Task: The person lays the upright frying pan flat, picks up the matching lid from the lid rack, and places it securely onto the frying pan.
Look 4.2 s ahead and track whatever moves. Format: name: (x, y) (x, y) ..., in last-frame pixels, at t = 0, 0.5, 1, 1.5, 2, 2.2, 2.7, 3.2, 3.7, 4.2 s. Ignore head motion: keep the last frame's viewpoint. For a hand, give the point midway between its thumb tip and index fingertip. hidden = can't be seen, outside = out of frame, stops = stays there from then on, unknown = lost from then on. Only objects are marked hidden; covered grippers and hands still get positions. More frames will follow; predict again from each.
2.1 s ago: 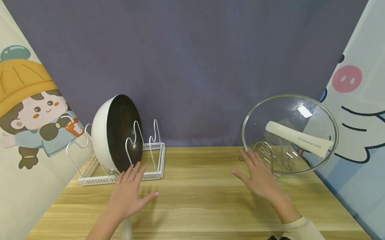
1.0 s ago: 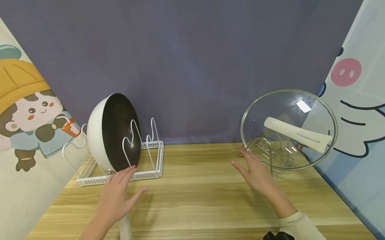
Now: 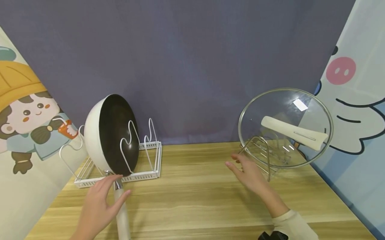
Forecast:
left hand: (126, 186) (120, 188) (113, 188) (112, 190) (114, 190) (115, 190) (117, 188) stops
right hand: (231, 159) (228, 160) (226, 162) (222, 163) (216, 167) (214, 168) (210, 171) (204, 175) (198, 178) (193, 180)

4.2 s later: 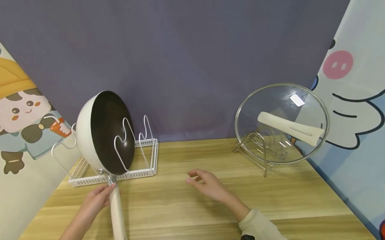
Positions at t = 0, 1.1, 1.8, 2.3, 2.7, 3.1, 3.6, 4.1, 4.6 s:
right hand: (188, 178) (175, 186) (160, 194) (153, 196) (149, 198) (146, 201) (143, 204) (139, 207) (135, 209)

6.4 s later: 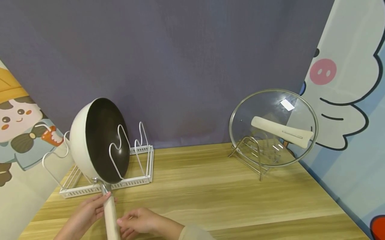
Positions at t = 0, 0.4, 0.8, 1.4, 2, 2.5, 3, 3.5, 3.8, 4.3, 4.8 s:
white frying pan with dark interior: (100, 143) (100, 143) (100, 143) (100, 143) (100, 143) (100, 143) (100, 143) (100, 143) (100, 143) (97, 138) (90, 133)
left hand: (109, 197) (109, 198) (110, 199) (112, 198) (112, 198) (117, 196) (115, 196) stops
right hand: (117, 228) (116, 228) (114, 232) outside outside (106, 238) (102, 236) outside outside (104, 238) (102, 238)

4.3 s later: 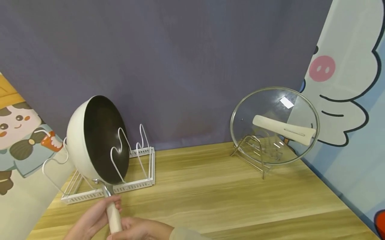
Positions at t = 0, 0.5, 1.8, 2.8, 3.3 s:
white frying pan with dark interior: (98, 142) (91, 137) (87, 131) (72, 117) (80, 108)
left hand: (120, 199) (117, 199) (116, 195) (111, 191) (119, 186)
right hand: outside outside (107, 239) (106, 239) (112, 234)

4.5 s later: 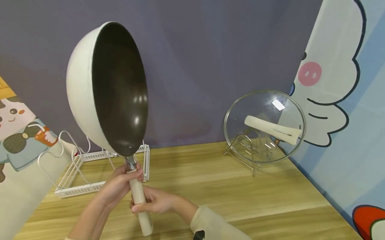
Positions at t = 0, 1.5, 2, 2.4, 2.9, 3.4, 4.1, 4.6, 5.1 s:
white frying pan with dark interior: (108, 93) (111, 87) (118, 87) (129, 88) (140, 90) (140, 86) (148, 86) (139, 90) (134, 93)
left hand: (142, 173) (147, 171) (153, 172) (158, 173) (169, 174) (174, 174) (180, 179) (176, 176) (172, 172)
right hand: (132, 209) (138, 205) (144, 203) (149, 202) (160, 204) (164, 203) (176, 201) (177, 197) (171, 198)

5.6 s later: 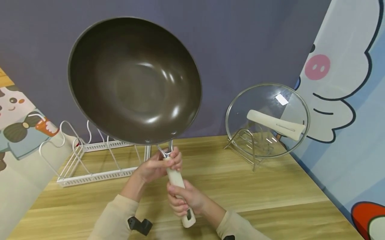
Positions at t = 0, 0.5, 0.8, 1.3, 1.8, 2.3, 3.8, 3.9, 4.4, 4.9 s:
white frying pan with dark interior: (137, 86) (140, 88) (142, 92) (149, 92) (153, 92) (159, 89) (158, 99) (160, 100) (171, 101) (183, 112)
left hand: (173, 164) (172, 162) (172, 163) (175, 162) (186, 161) (189, 163) (189, 167) (190, 168) (193, 169) (198, 178)
right hand: (173, 194) (175, 196) (176, 198) (175, 195) (178, 198) (179, 197) (184, 201) (184, 202) (185, 209) (185, 216)

